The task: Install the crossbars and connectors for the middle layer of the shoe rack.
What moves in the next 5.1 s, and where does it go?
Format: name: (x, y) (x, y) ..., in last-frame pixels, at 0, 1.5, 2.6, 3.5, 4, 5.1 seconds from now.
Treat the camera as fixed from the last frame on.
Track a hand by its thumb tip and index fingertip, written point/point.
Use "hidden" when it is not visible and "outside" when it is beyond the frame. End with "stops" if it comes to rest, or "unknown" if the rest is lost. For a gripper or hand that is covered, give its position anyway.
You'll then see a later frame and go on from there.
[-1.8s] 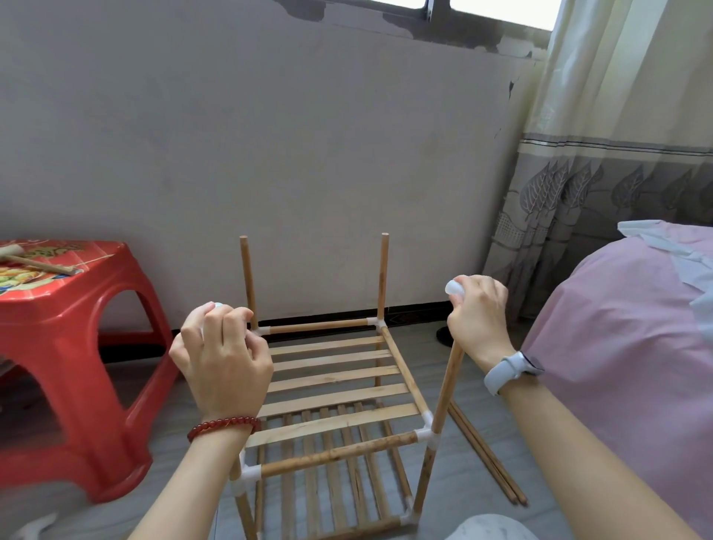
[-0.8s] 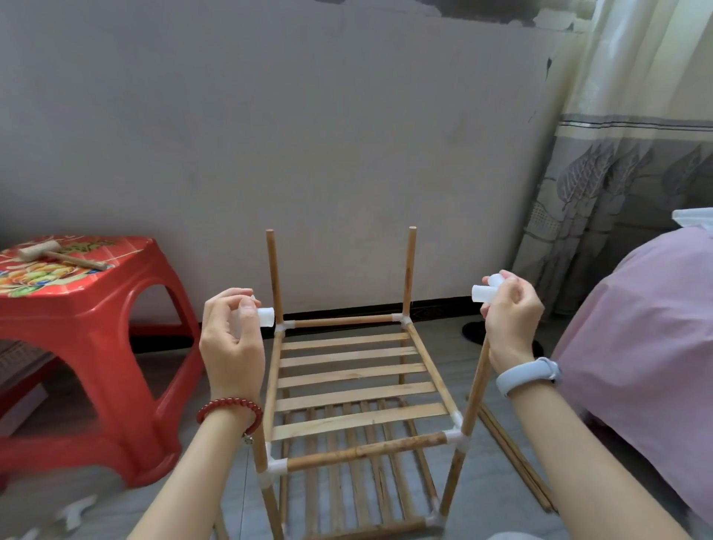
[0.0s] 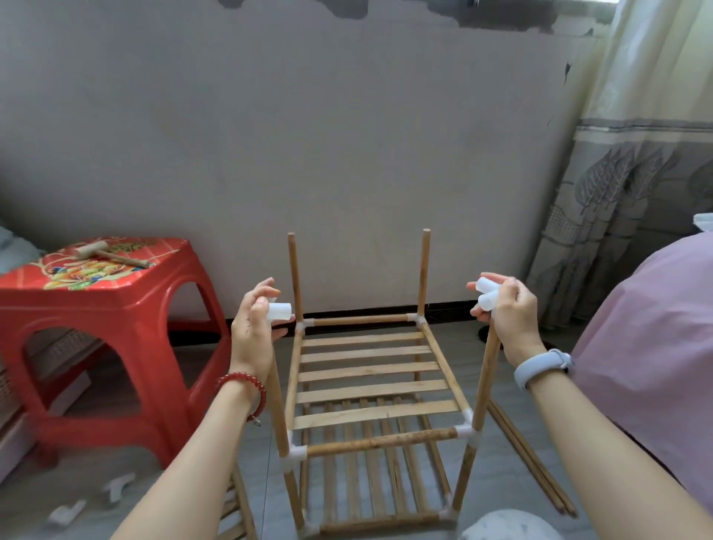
wooden shoe rack frame: (375, 390) (375, 390) (375, 390) (392, 387) (383, 381) (382, 383)
white plastic corner connector: (275, 312) hidden (475, 265) stops
white plastic corner connector: (488, 293) hidden hidden (372, 217) stops
white plastic corner connector: (67, 513) (67, 513) (78, 406) (204, 369) (309, 377) (239, 360)
white plastic corner connector: (118, 487) (118, 487) (171, 388) (312, 438) (453, 412) (368, 423)
left hand: (260, 297)/(282, 293) (70, 513)/(64, 486) (72, 376)/(90, 383) (201, 348)/(198, 350) (307, 354)/(305, 357) (230, 343)/(257, 349)
right hand: (507, 277)/(483, 276) (133, 482)/(119, 471) (161, 396)/(154, 375) (309, 431)/(312, 432) (446, 413)/(452, 412) (357, 419)/(357, 414)

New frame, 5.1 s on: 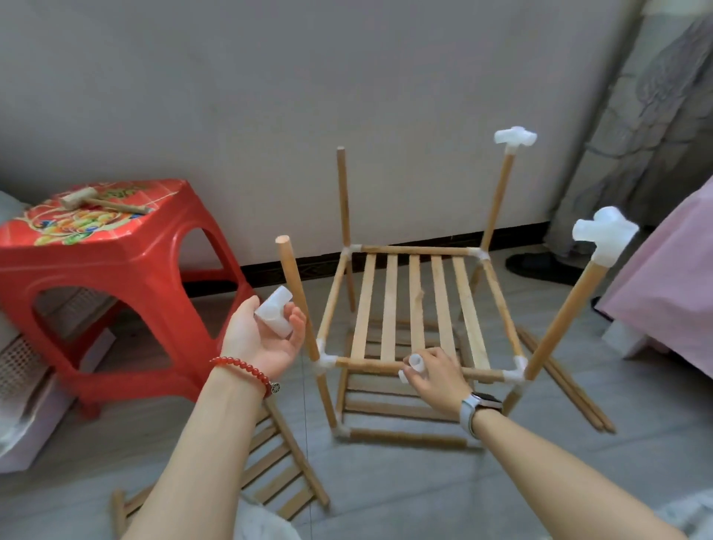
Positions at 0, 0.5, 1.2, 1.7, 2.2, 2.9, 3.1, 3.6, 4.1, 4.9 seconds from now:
wooden shoe rack frame: (418, 323) (408, 332) (412, 337) (412, 337) (412, 337) (412, 337) (412, 337) (412, 337) (412, 337) (403, 343)
white plastic corner connector: (275, 311) (300, 282) (337, 290) (277, 270) (290, 265) (327, 257) (328, 260) (349, 265) (349, 278) (383, 282)
white plastic corner connector: (414, 365) (447, 353) (404, 321) (356, 315) (353, 297) (397, 281) (408, 274) (421, 272) (427, 277) (467, 262)
left hand: (261, 292)/(292, 297) (282, 269)/(305, 242) (347, 286)/(343, 270) (262, 256)/(281, 256) (290, 237)/(272, 220) (318, 233)/(343, 225) (311, 237)/(346, 235) (346, 257)/(362, 243) (369, 276)/(359, 249) (382, 308)/(384, 246)
right hand: (403, 362)/(402, 357) (437, 358)/(437, 355) (370, 329)/(364, 313) (327, 317)/(322, 304) (322, 311)/(323, 305) (369, 281)/(373, 286) (381, 272)/(383, 278) (392, 267)/(397, 274) (399, 273)/(401, 279) (448, 256)/(437, 246)

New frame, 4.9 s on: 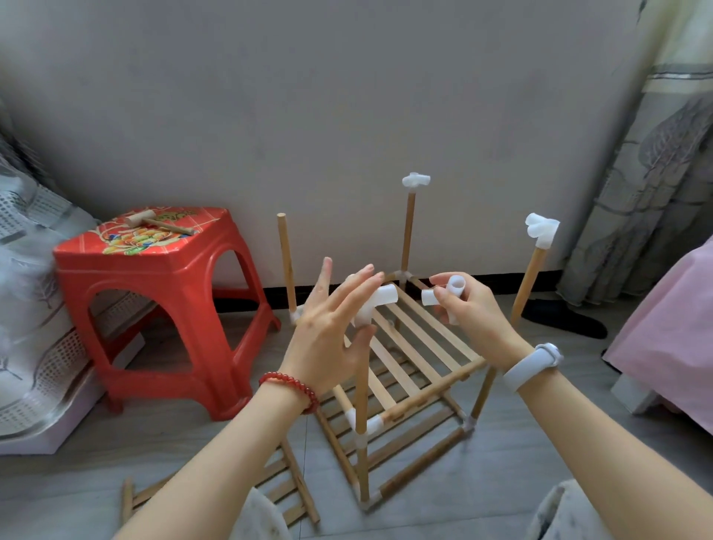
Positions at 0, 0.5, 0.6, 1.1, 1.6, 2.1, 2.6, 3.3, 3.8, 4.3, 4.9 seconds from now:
wooden shoe rack frame: (396, 362) (400, 340) (403, 338) (410, 346) stops
white plastic corner connector: (374, 301) (485, 289) (518, 286) (540, 282) (562, 278) stops
white plastic corner connector: (448, 292) (557, 248) (592, 236) (522, 225) (362, 264) (341, 264) (296, 249) (306, 254) (318, 252) (327, 238) (322, 242)
left hand: (372, 322)/(376, 272) (489, 315)/(490, 256) (521, 301)/(523, 251) (459, 264)/(469, 236) (358, 264)/(356, 240) (346, 273)/(343, 252) (314, 248)/(302, 234) (316, 251)/(300, 220) (324, 257)/(329, 235) (326, 243)/(339, 225) (322, 249)/(334, 237)
right hand: (434, 286)/(427, 278) (550, 251)/(551, 222) (585, 238)/(594, 204) (516, 229)/(525, 201) (363, 274)/(366, 249) (347, 267)/(346, 244) (374, 264)/(364, 257) (376, 376)/(376, 350) (378, 377)/(379, 356) stops

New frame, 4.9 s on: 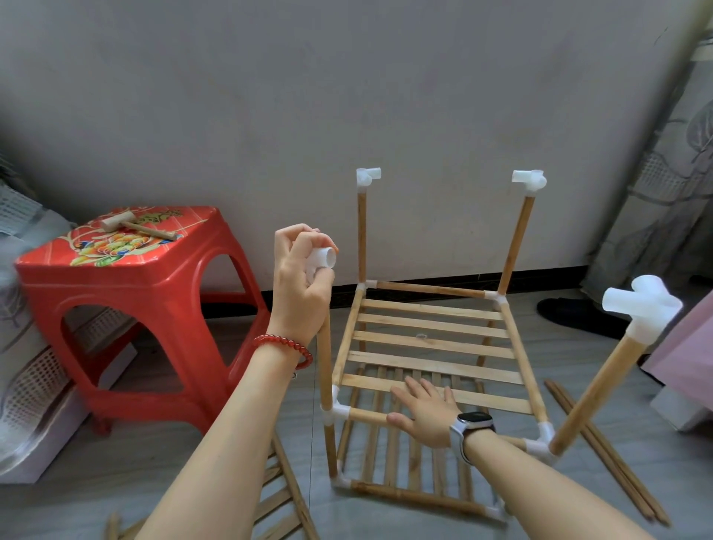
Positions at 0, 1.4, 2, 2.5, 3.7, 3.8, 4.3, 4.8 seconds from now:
white plastic corner connector: (321, 259) (308, 257) (318, 253) (324, 259) (337, 266) (341, 269) stops
left hand: (321, 269)/(336, 253) (332, 256)/(301, 233) (328, 258)/(310, 226) (343, 257)/(319, 228) (328, 249)/(342, 249) (330, 253)/(345, 258) (332, 259)/(349, 259) (326, 259)/(346, 256)
right hand: (391, 412)/(391, 382) (377, 327)/(367, 323) (334, 238)/(324, 233) (337, 238)/(330, 233) (402, 399)/(400, 376) (403, 400)/(400, 377) (405, 394)/(399, 375) (416, 395)/(415, 400)

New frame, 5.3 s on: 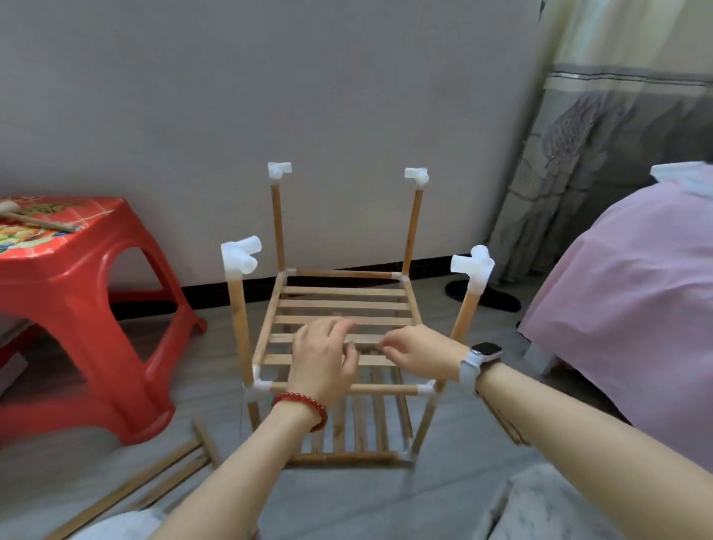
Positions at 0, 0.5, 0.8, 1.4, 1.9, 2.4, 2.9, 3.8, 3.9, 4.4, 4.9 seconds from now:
wooden shoe rack frame: (343, 351) (348, 342) (356, 335) (351, 343) stops
white plastic corner connector: (239, 257) (239, 257) (239, 257) (239, 257) (239, 257) (239, 257) (239, 257) (265, 259) (268, 259) (282, 260) (248, 262)
slatted wooden shelf panel: (150, 490) (150, 490) (150, 490) (150, 490) (91, 510) outside outside (369, 108) (362, 123) (369, 165) (372, 183)
left hand: (353, 336)/(358, 315) (348, 405)/(348, 398) (335, 413)/(346, 387) (182, 538)/(185, 511) outside (102, 512)/(100, 489) (82, 277)/(100, 237) (364, 205)/(374, 197) (367, 200)/(374, 193) (266, 200)/(281, 198) (255, 246)/(253, 247)
right hand: (380, 344)/(371, 345) (405, 377)/(389, 376) (389, 386)/(373, 376) (266, 495)/(263, 482) (232, 520)/(249, 515) (164, 423)/(172, 430) (233, 185)/(224, 195) (379, 222)/(394, 208) (392, 209)/(394, 204) (395, 216)/(410, 208) (405, 229)/(413, 224)

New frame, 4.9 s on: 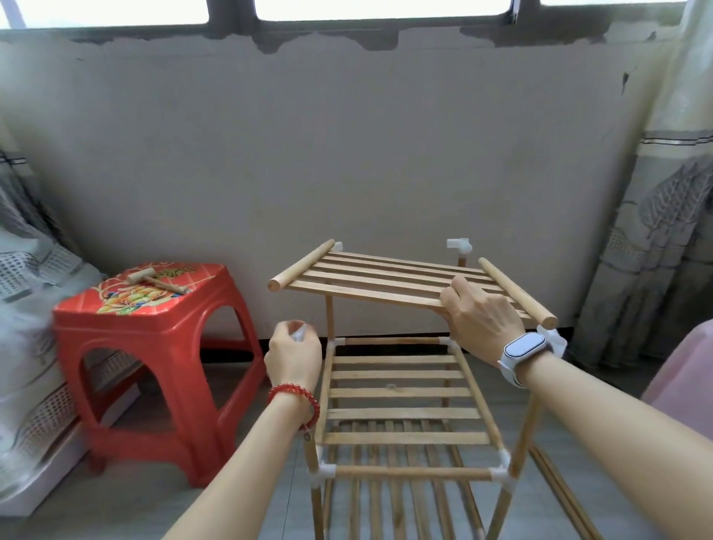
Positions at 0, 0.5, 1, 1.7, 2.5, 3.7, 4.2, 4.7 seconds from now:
wooden shoe rack frame: (407, 415) (407, 415) (407, 415) (407, 415) (407, 415) (407, 415) (358, 441) (364, 443)
white plastic corner connector: (300, 334) (296, 334) (305, 347) (307, 357) (305, 360) (323, 378) (323, 379) (457, 380)
slatted wooden shelf panel: (403, 279) (407, 282) (400, 284) (401, 298) (408, 298) (345, 348) (349, 358) (373, 364)
left hand: (303, 324)/(303, 323) (303, 324)/(308, 329) (305, 325)/(303, 327) (289, 328)/(290, 313) (293, 315)/(305, 331) (307, 350)/(314, 361) (307, 385)/(316, 384) (373, 330)/(368, 346)
right hand: (451, 312)/(457, 309) (446, 321)/(443, 314) (422, 304)/(405, 299) (439, 324)/(420, 317) (445, 344)/(427, 332) (330, 390)/(332, 373) (302, 392)/(318, 387) (452, 391)/(460, 384)

